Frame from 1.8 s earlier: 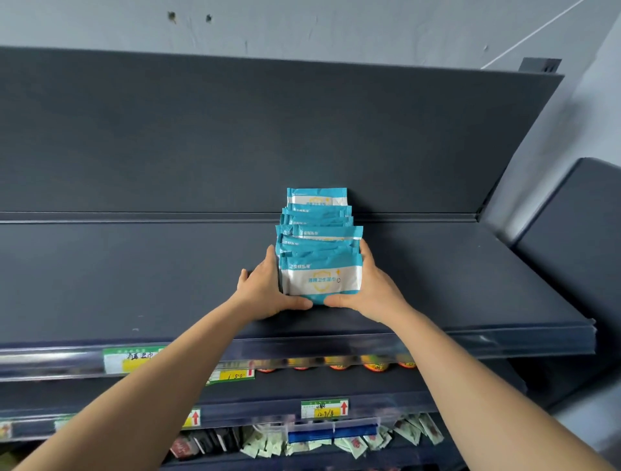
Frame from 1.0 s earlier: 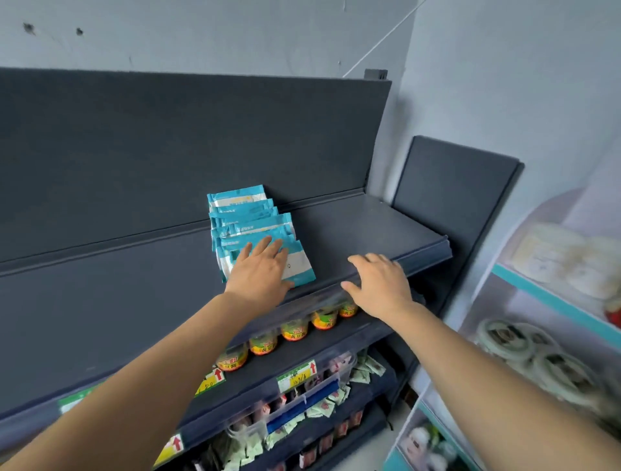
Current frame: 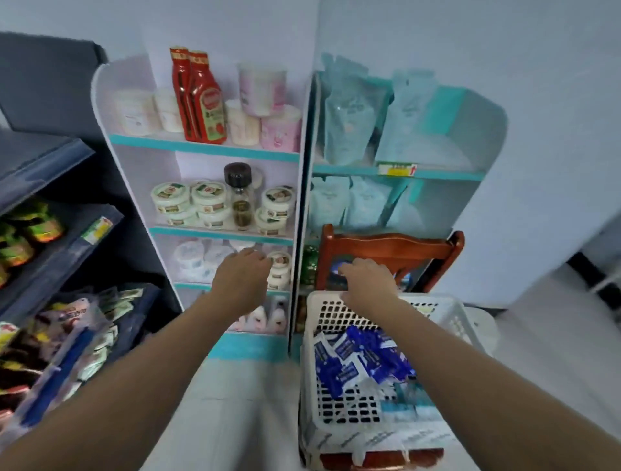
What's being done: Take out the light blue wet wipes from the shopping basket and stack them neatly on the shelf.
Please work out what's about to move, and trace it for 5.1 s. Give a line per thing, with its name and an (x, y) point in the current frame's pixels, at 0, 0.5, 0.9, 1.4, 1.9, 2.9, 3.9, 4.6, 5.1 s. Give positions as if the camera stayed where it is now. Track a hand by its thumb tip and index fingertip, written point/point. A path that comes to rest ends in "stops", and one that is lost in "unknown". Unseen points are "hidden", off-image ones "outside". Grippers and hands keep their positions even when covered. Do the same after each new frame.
small bunch of light blue wet wipe packs: (400, 410) (400, 410) (400, 410) (423, 416) (425, 427) (390, 421) (384, 418) (367, 420) (359, 381)
bunch of light blue wet wipe packs: (422, 403) (422, 403) (422, 403) (443, 409) (436, 416) (416, 413) (414, 409) (405, 409) (391, 370)
left hand: (260, 277)/(265, 263) (373, 317)/(376, 312) (403, 352)/(404, 352) (415, 408)/(411, 406) (419, 407)/(417, 407) (385, 409)/(388, 404) (387, 405)/(381, 400) (366, 406)/(359, 393) (360, 369)/(351, 365)
right hand: (343, 288)/(341, 271) (447, 348)/(441, 333) (469, 385)/(461, 370) (462, 414)/(456, 407) (445, 415)/(436, 403) (427, 409)/(430, 405) (440, 409)/(429, 404) (419, 407)/(409, 400) (402, 366)/(397, 361)

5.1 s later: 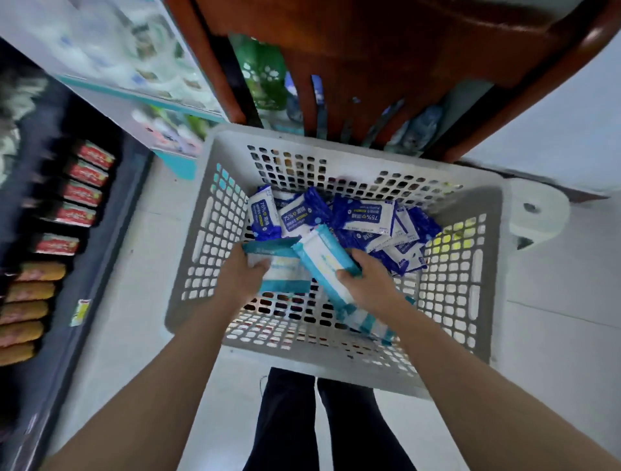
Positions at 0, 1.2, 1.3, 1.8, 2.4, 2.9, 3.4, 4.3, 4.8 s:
bunch of light blue wet wipe packs: (327, 264) hidden hidden hidden hidden outside outside outside outside

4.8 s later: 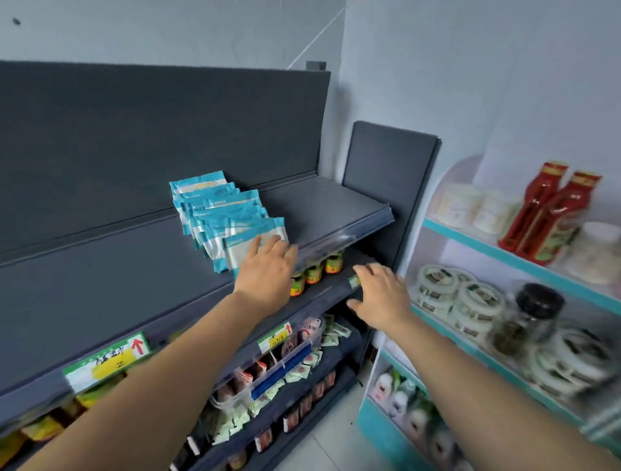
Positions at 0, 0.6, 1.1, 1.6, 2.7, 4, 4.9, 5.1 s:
light blue wet wipe pack: hidden outside outside outside outside outside (299, 348) (279, 290)
light blue wet wipe pack: hidden hidden outside outside outside outside (351, 335) (323, 286)
left hand: (294, 272)/(296, 240) (495, 457)/(505, 429) outside outside outside outside (287, 361)/(284, 346) (266, 300)/(261, 275)
right hand: (346, 297)/(356, 266) outside outside outside outside outside (347, 330)/(349, 331) (324, 281)/(319, 280)

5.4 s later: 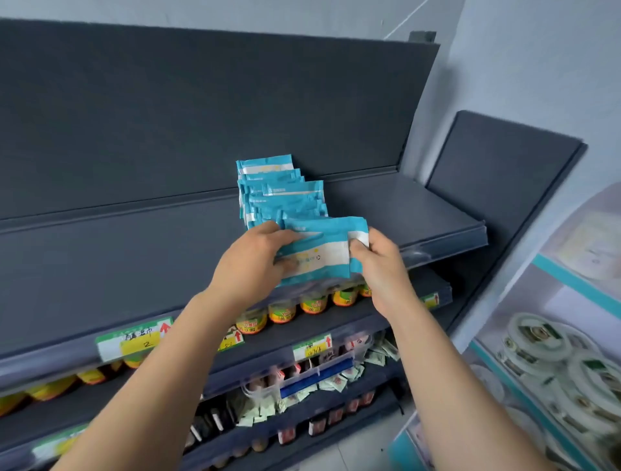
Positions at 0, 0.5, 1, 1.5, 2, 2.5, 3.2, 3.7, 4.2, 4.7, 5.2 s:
row of light blue wet wipe packs: (278, 189) (278, 189) (278, 189) (273, 189) (274, 188) (272, 189) (273, 193) (272, 197) (274, 196) (272, 200) (271, 204)
light blue wet wipe pack: (310, 256) (317, 243) (307, 236) (309, 245) (310, 249) (307, 250) (305, 249) (303, 249) (306, 249) (306, 254) (309, 255)
light blue wet wipe pack: (347, 231) (332, 211) (320, 211) (304, 230) (306, 231) (302, 229) (301, 226) (298, 224) (302, 224) (302, 231) (305, 232)
left hand: (297, 259)/(300, 229) (304, 243)/(300, 204) (293, 241)/(267, 194) (307, 261)/(260, 204) (309, 269)/(286, 205) (304, 259)/(276, 227) (302, 249)/(239, 193) (305, 237)/(243, 189) (312, 228)/(267, 193) (270, 182)/(259, 194) (269, 179)/(258, 172)
right hand: (352, 240)/(341, 229) (336, 207)/(330, 212) (311, 240)/(322, 212) (301, 240)/(308, 197) (307, 220)/(301, 198) (306, 209)/(301, 221) (314, 192)/(314, 187) (304, 190)/(304, 186) (306, 189)/(303, 194) (300, 182)/(295, 195) (293, 184)/(287, 176)

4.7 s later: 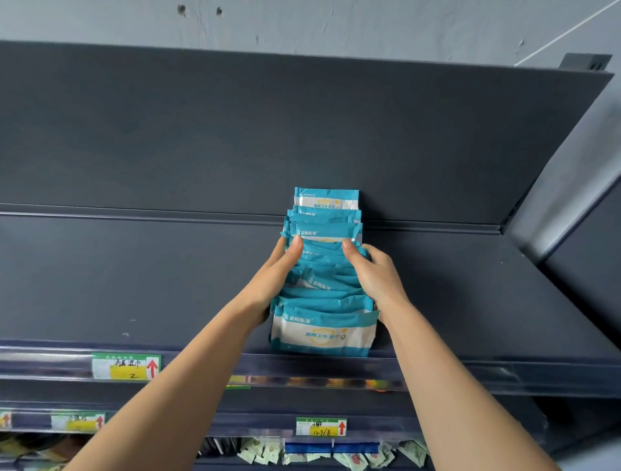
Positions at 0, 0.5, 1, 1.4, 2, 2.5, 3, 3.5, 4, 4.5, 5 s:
left hand: (300, 236)/(299, 237) (305, 229)/(302, 214) (297, 217)/(292, 216) (298, 218)/(302, 221) (305, 194)/(305, 210) (294, 216)/(301, 198) (305, 197)/(302, 208) (298, 208)/(304, 205) (295, 194)/(297, 210) (290, 221)/(287, 207) (322, 342)/(311, 250)
right hand: (344, 237)/(340, 248) (339, 235)/(338, 222) (344, 222)/(353, 213) (339, 225)/(344, 220) (354, 207)/(352, 230) (351, 209)/(344, 198) (359, 196)/(346, 209) (348, 199)/(348, 197) (346, 201)/(347, 204) (366, 227)/(365, 216) (342, 281)/(341, 236)

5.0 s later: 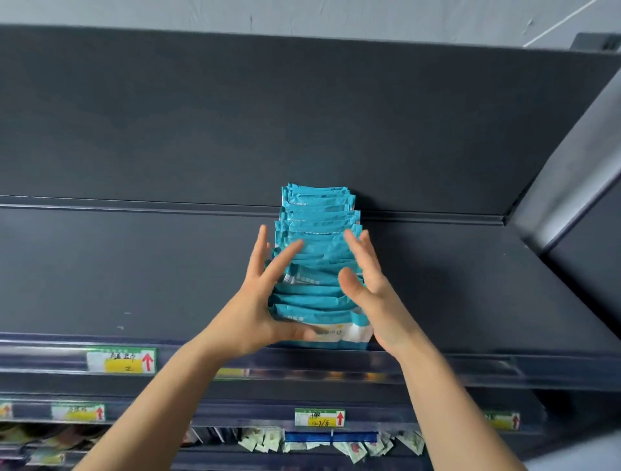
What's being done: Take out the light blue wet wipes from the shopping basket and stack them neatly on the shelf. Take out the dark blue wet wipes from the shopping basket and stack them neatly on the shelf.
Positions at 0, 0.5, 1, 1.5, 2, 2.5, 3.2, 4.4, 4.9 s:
row of light blue wet wipe packs: (317, 233) (318, 244) (319, 241) (321, 239) (318, 238) (319, 242) (318, 256) (316, 363) hidden
light blue wet wipe pack: (320, 328) (322, 326) (328, 319) (332, 325) (332, 325) (329, 323) (325, 319) (318, 380) hidden
left hand: (318, 337)/(307, 242) (300, 348)/(277, 245) (308, 342)/(294, 241) (287, 194)/(319, 219) (277, 190)/(314, 214) (318, 342)/(311, 253) (310, 318)/(286, 237) outside unknown
right hand: (337, 275)/(339, 228) (330, 342)/(353, 245) (329, 325)/(353, 234) (366, 198)/(328, 222) (353, 194)/(334, 214) (330, 320)/(346, 244) (338, 316)/(364, 250) unknown

